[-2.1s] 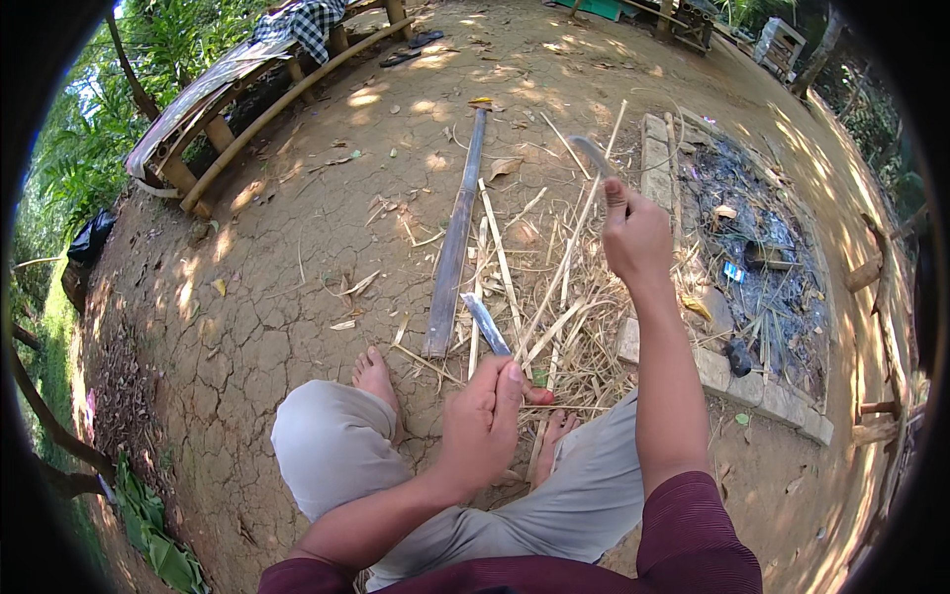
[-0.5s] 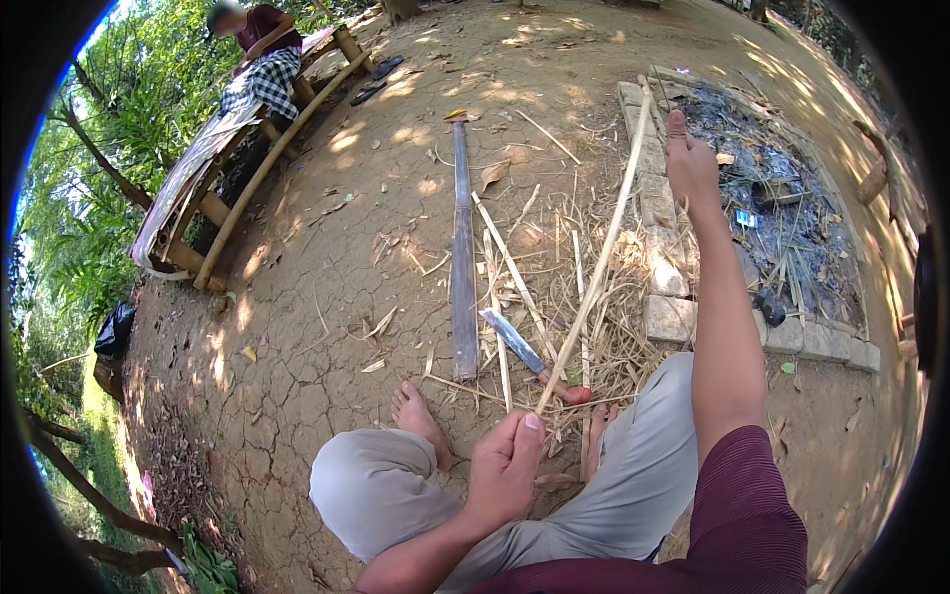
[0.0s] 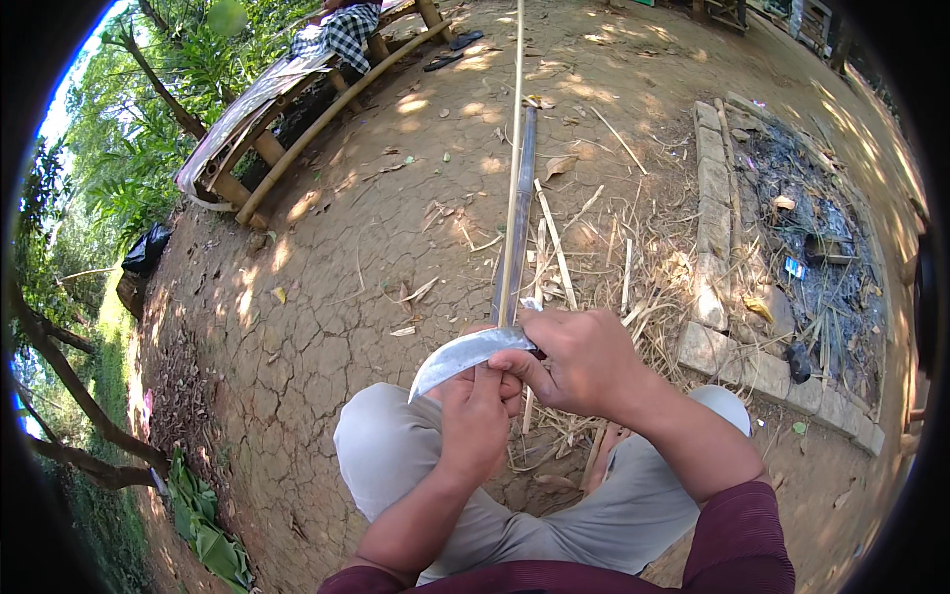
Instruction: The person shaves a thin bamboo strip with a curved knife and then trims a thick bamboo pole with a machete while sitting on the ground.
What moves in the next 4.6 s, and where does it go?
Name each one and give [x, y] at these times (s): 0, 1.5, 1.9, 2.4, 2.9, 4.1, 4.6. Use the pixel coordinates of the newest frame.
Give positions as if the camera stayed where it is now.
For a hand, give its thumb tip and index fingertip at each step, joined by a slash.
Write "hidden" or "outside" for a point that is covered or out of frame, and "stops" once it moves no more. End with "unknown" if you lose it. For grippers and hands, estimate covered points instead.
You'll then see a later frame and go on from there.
thin bamboo strip: [515, 163] [546, 211] [462, 174] [368, 176] [359, 233] [543, 189] [536, 217]
curved knife with black handle: [497, 343] [729, 159] [557, 232] [513, 281] [561, 236] [535, 295] [526, 301]
left hand: [488, 344]/[509, 350] [511, 370]/[536, 384] [487, 337]/[507, 325] [458, 314]/[453, 293] [403, 306]/[351, 287] [517, 293]/[511, 279] [511, 317]/[508, 288]
right hand: [499, 359]/[541, 340] [742, 158]/[712, 193] [529, 266]/[527, 278] [483, 344]/[490, 328] [540, 273]/[539, 275] [520, 319]/[555, 305] [506, 333]/[554, 308]

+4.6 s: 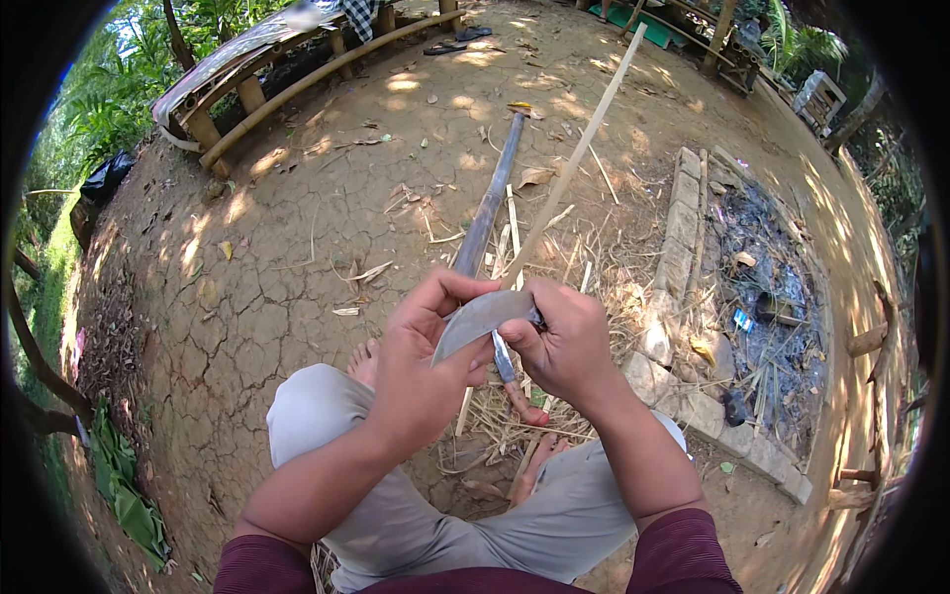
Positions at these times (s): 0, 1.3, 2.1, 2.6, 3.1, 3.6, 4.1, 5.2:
thin bamboo strip: [540, 223] [518, 257] [508, 248] [549, 289] [530, 265] [552, 252] [507, 257] [507, 252]
curved knife with black handle: [505, 306] [638, 192] [492, 302] [607, 186] [714, 204] [613, 221] [554, 261] [537, 254]
left hand: [492, 320]/[494, 290] [488, 315]/[502, 299] [480, 318]/[490, 288] [519, 339]/[529, 319] [486, 348]/[504, 328] [491, 355]/[513, 344] [482, 332]/[511, 340] [480, 345]/[488, 332]
right hand: [483, 336]/[529, 318] [645, 208]/[638, 262] [481, 321]/[528, 322] [602, 210]/[617, 256] [722, 212]/[676, 244] [555, 242]/[542, 256] [498, 293]/[493, 300] [530, 268]/[564, 286]

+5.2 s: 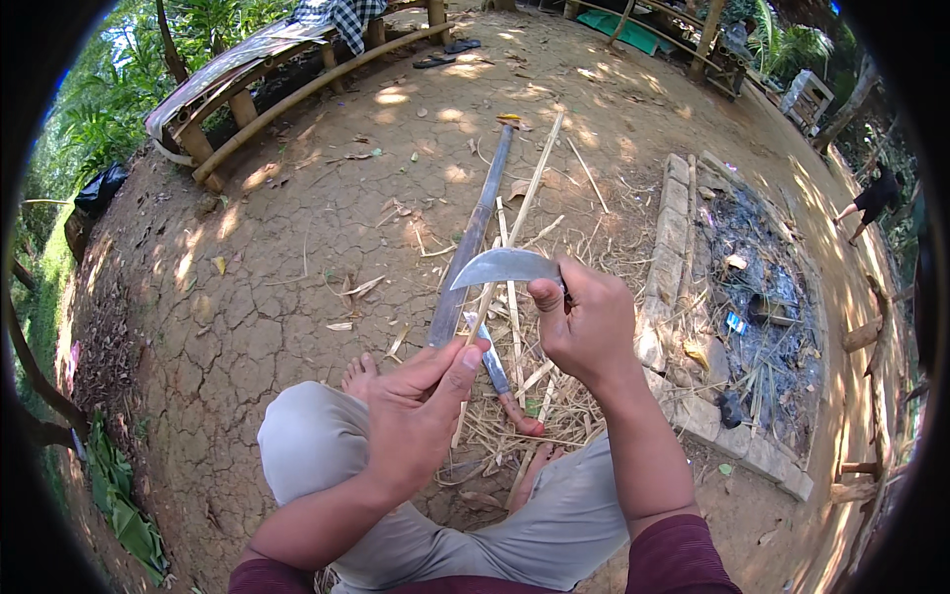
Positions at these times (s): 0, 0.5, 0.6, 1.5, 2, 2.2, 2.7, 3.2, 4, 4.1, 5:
thin bamboo strip: [497, 264] [540, 325] [491, 283] [504, 310] [530, 353] [480, 313] [464, 301] [519, 337] [465, 330] [436, 313] [477, 235]
curved knife with black handle: [527, 266] [717, 193] [713, 211] [534, 254] [706, 193] [649, 216] [476, 325] [575, 207] [568, 250] [530, 268] [530, 282]
left hand: [473, 356]/[481, 343] [500, 378]/[517, 369] [477, 350]/[501, 352] [481, 365]/[491, 361] [502, 404]/[517, 409] [460, 363]/[482, 375] [452, 359]/[477, 369] [495, 374]/[513, 381] [456, 370]/[481, 376] [440, 357]/[465, 358] outside
right hand: [520, 279]/[554, 296] [708, 196]/[689, 248] [702, 211]/[682, 263] [528, 274]/[556, 296] [708, 199]/[681, 238] [643, 215]/[632, 261] [472, 333]/[518, 331] [564, 229]/[589, 263] [539, 266]/[526, 287] [495, 303]/[497, 307] [486, 311]/[492, 308]

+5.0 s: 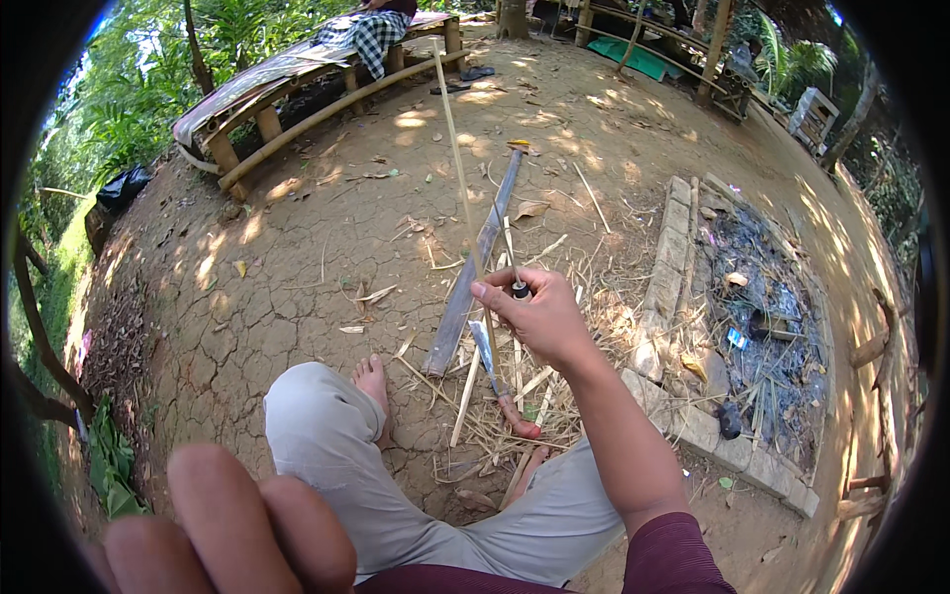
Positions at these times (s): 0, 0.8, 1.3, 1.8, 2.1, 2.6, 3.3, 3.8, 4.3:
thin bamboo strip: [471, 230] [487, 244] [440, 222] [506, 216] [504, 194] [518, 184] [557, 257] [520, 194] [502, 184]
curved knife with black handle: [515, 270] [524, 263] [511, 266] [559, 222] [464, 264] [490, 249] [630, 197] [661, 231] [471, 274]
left hand: outside outside [396, 179]/[398, 151] [444, 274]/[449, 291] [452, 264]/[460, 277] [467, 271]/[476, 277] [482, 324]/[485, 337] [451, 286]/[460, 304] [452, 287]/[459, 302]
right hand: [476, 292]/[483, 294] [489, 287]/[493, 289] [510, 292]/[515, 288] [547, 238]/[569, 215] [470, 275]/[491, 298] [492, 258]/[519, 273] [634, 210]/[633, 228] [659, 222]/[643, 270] [471, 285]/[502, 299]

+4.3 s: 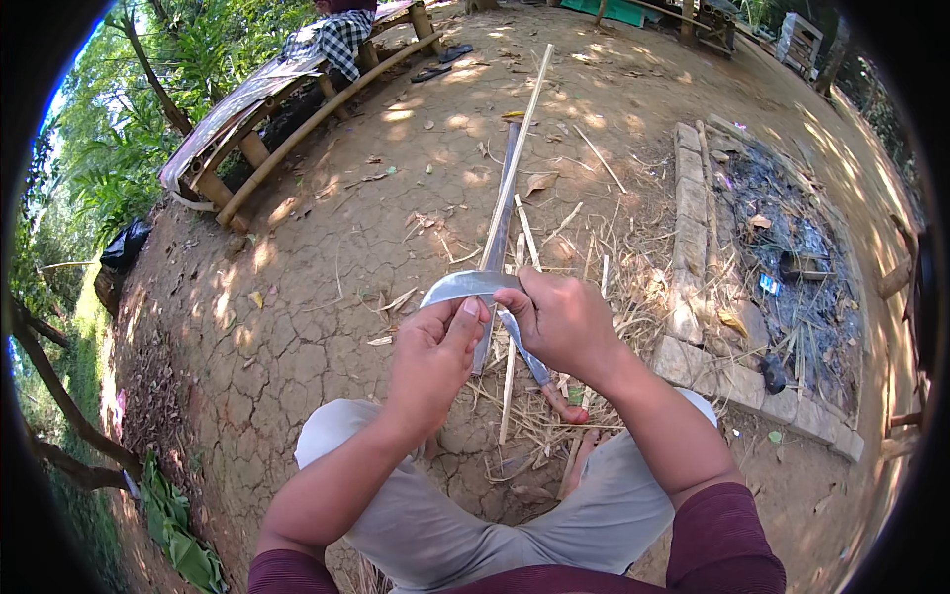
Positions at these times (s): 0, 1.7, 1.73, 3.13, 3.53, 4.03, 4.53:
thin bamboo strip: [509, 178] [556, 229] [560, 228] [546, 211] [601, 265] [531, 214] [532, 207]
curved knife with black handle: [493, 284] [587, 188] [591, 187] [562, 216] [662, 162] [588, 187] [544, 225]
left hand: [474, 303]/[485, 318] [505, 355]/[509, 362] [507, 358]/[510, 363] [499, 345]/[509, 360] [535, 392]/[536, 402] [486, 337]/[504, 337] [486, 340]/[492, 320]
right hand: [495, 297]/[530, 304] [587, 207]/[601, 235] [597, 200]/[610, 226] [565, 232]/[588, 252] [678, 172]/[673, 188] [596, 203]/[608, 250] [544, 246]/[567, 271]

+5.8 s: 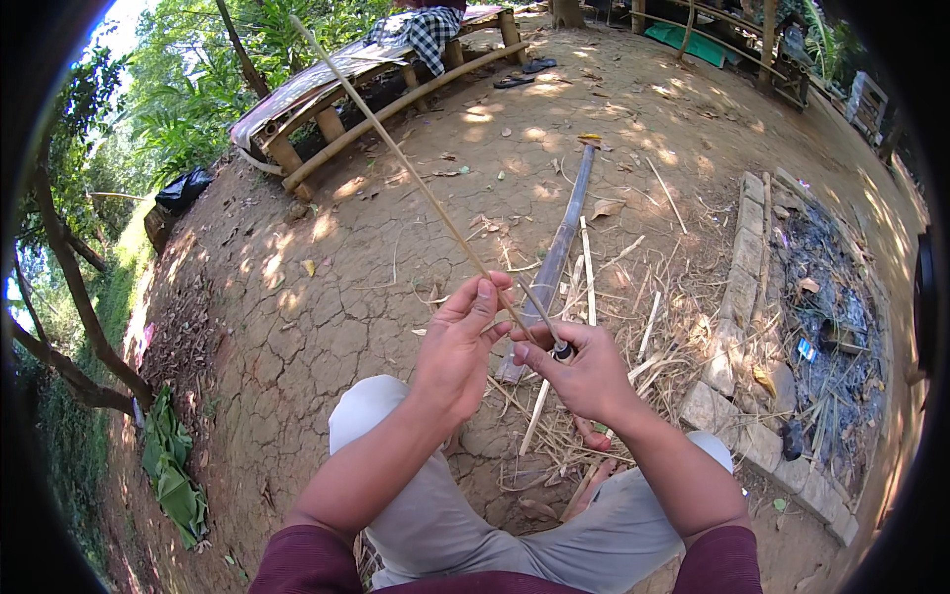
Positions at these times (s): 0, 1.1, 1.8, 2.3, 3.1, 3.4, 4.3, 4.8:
thin bamboo strip: [436, 205] [544, 270] [584, 311] [542, 288] [607, 336] [578, 315] [570, 275] [571, 278]
curved knife with black handle: [548, 327] [584, 288] [631, 235] [545, 329] [692, 215] [671, 222] [547, 317] [563, 313]
left hand: [483, 284]/[504, 278] [529, 306]/[544, 326] [563, 343]/[566, 372] [531, 329]/[535, 336] [577, 373]/[590, 382] [559, 357]/[579, 358] [540, 334]/[548, 366] [538, 341]/[537, 371]
right hand: [524, 344]/[522, 337] [583, 306]/[594, 294] [627, 256]/[641, 284] [540, 343]/[575, 344] [695, 224]/[691, 278] [677, 232]/[657, 278] [548, 329]/[572, 334] [556, 325]/[591, 327]

